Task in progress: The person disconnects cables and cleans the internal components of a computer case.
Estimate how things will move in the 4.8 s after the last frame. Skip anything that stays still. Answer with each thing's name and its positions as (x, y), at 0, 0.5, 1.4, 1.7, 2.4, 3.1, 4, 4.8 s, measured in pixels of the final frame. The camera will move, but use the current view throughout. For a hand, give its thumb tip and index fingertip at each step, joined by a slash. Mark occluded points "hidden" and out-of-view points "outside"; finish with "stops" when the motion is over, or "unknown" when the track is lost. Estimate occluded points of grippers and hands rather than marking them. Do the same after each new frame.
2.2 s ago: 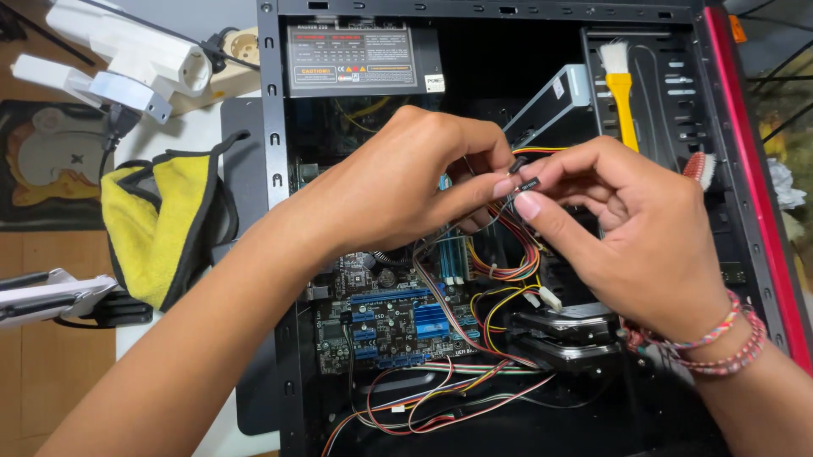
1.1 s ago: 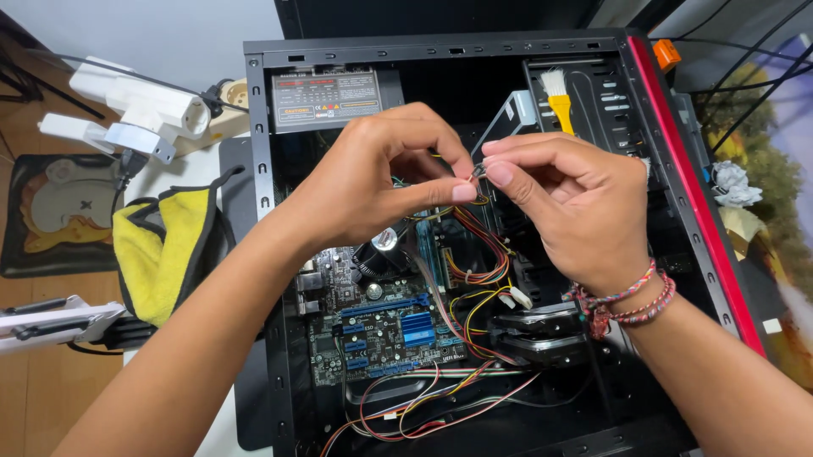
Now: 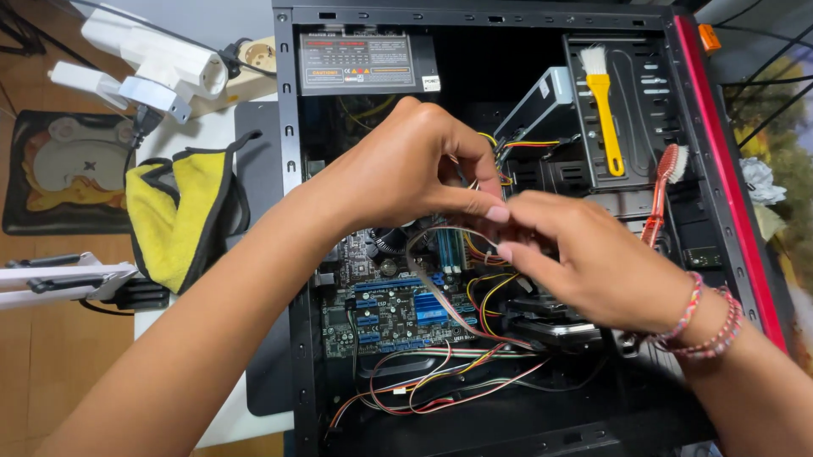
thin multicolored wire bundle with small black connectors: (417, 248) (424, 281) (433, 261) (470, 260) (459, 255) (455, 283) (453, 283) (452, 290)
left hand: (499, 217)/(484, 198) (469, 229)/(468, 210) (415, 280)/(416, 201) (422, 360)/(410, 334) (418, 393)/(411, 377) (397, 382)/(400, 375) stops
right hand: (502, 248)/(499, 236) (456, 354)/(457, 351) (501, 301)/(487, 290) (498, 299)/(485, 281) (475, 319)/(475, 312) (467, 340)/(467, 341) (472, 341)/(464, 336) (465, 345)/(458, 338)

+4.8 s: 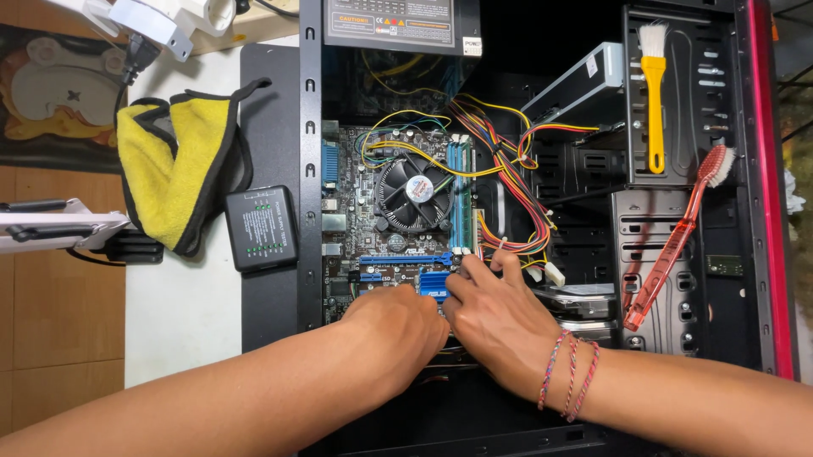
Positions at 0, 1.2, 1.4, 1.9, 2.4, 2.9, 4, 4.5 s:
thin multicolored wire bundle with small black connectors: (462, 270) (474, 301) (474, 286) (485, 274) (490, 282) (476, 274) (498, 280) (488, 291)
left hand: (396, 358)/(401, 347) (407, 358)/(410, 340) (414, 379)/(412, 345) (458, 360)/(487, 291) (468, 350)/(468, 326) (456, 318)/(459, 306) (444, 307)/(471, 235) (463, 285)/(477, 231)
right hand: (470, 327)/(464, 320) (491, 296)/(475, 285) (537, 257)/(533, 231) (532, 273)/(531, 246) (513, 304)/(488, 259) (493, 278)/(481, 259) (537, 271)/(530, 257) (537, 286)/(517, 273)

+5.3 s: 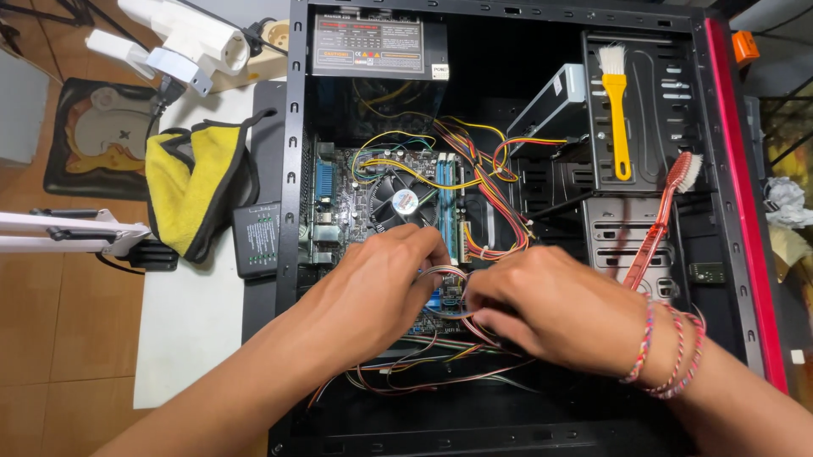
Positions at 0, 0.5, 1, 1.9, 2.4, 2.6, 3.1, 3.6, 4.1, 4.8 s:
thin multicolored wire bundle with small black connectors: (451, 289) (449, 291) (456, 299) (454, 286) (440, 295) (427, 273) (424, 266) (413, 277) stops
left hand: (436, 280)/(434, 265) (438, 277)/(439, 249) (445, 318)/(435, 300) (445, 318)/(436, 306) (414, 308)/(424, 284) (392, 319)/(396, 311) (389, 333)/(413, 317) (384, 338)/(382, 335) stops
right hand: (483, 317)/(484, 302) (467, 325)/(463, 313) (474, 304)/(459, 280) (474, 301)/(464, 290) (458, 325)/(453, 315) (454, 326)/(457, 318) (462, 327)/(469, 327) (452, 330)/(463, 331) (454, 328)/(462, 329) (447, 328)/(456, 331)

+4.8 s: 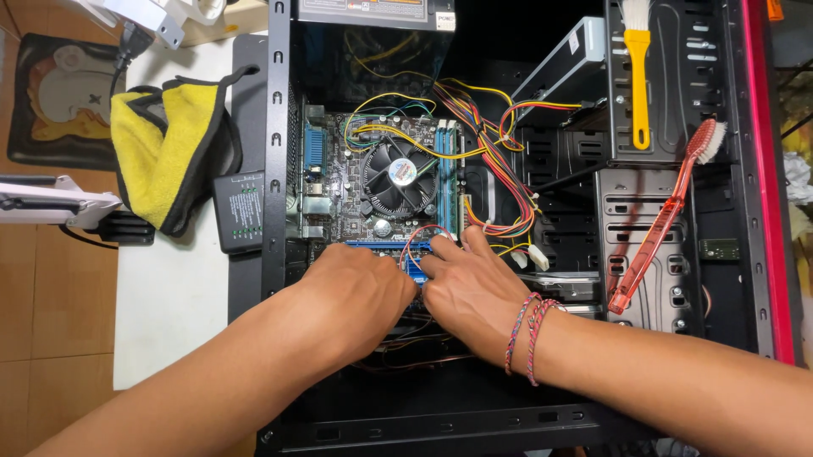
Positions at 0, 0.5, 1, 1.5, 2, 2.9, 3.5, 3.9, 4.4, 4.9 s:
thin multicolored wire bundle with small black connectors: (410, 251) (411, 248) (415, 246) (430, 245) (454, 273) (442, 267) (426, 253) (431, 260) (428, 264) (435, 272)
left hand: (378, 311)/(377, 308) (383, 304)/(397, 284) (383, 304)/(401, 275) (395, 301)/(425, 264) (447, 281)/(448, 245) (425, 277)/(424, 242) (414, 266)/(423, 207) (415, 277)/(442, 207) (409, 292)/(441, 218) (388, 265)/(415, 222)
right hand: (444, 305)/(453, 307) (443, 304)/(446, 302) (447, 306)/(455, 310) (473, 302)/(477, 299) (465, 292)/(460, 269) (442, 289)/(448, 265) (459, 306)/(455, 288) (457, 283)/(460, 283) (452, 280)/(458, 279) (468, 278)/(463, 267)

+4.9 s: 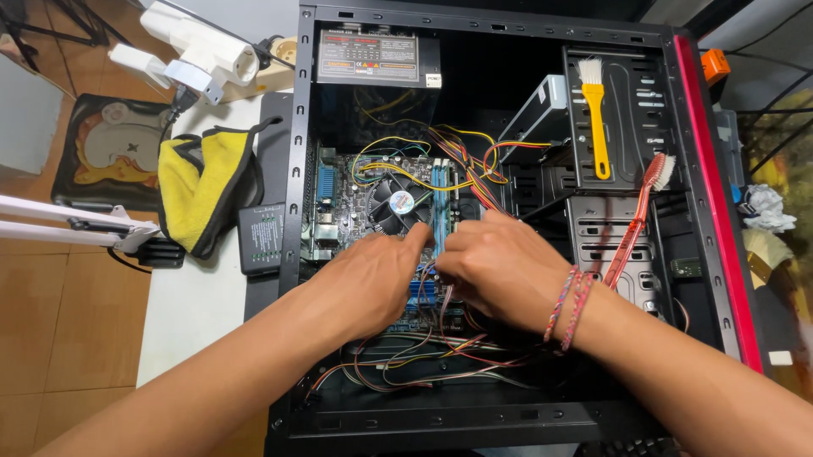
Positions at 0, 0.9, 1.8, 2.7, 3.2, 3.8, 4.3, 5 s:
thin multicolored wire bundle with small black connectors: (433, 286) (449, 283) (435, 290) (450, 305) (453, 325) (437, 331) (428, 328) (442, 319)
left hand: (392, 279)/(415, 242) (410, 275)/(420, 232) (423, 271)/(430, 244) (430, 373)/(428, 353) (435, 387)/(450, 350) (415, 388)/(393, 383) (394, 340)/(386, 332) (392, 314)/(390, 309)
right hand: (462, 290)/(458, 280) (451, 273)/(454, 238) (435, 307)/(463, 281) (460, 294)/(452, 283) (465, 313)/(470, 308) (457, 326)/(474, 324) (454, 328)/(473, 326) (463, 307)/(466, 303)

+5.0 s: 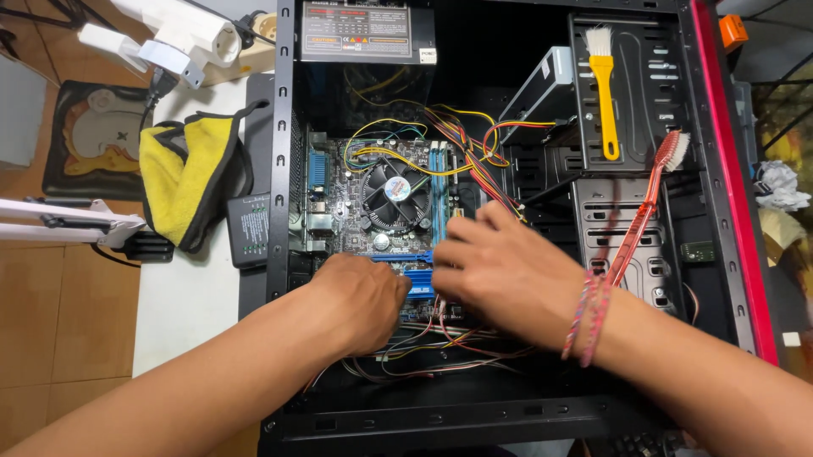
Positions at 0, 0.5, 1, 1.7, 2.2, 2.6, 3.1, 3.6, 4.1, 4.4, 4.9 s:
thin multicolored wire bundle with small black connectors: (438, 311) (450, 282) (446, 270) (439, 270) (434, 287) (426, 283) stops
left hand: (386, 307)/(385, 301) (450, 306)/(414, 283) (459, 291)/(432, 270) (438, 271)/(449, 273) (457, 264)/(455, 251) (453, 258)/(451, 245) (414, 271)/(429, 242) (421, 272)/(428, 248) (409, 257)/(413, 250) (408, 257)/(418, 245) (414, 254)/(416, 245)
right hand: (460, 299)/(462, 295) (453, 262)/(443, 250) (465, 269)/(460, 272) (469, 307)/(466, 298) (462, 321)/(462, 312) (457, 312)/(456, 301) (456, 310)/(452, 299) (460, 308)/(447, 294) (459, 304)/(453, 302) (458, 305)/(451, 303) (461, 312)/(451, 300)

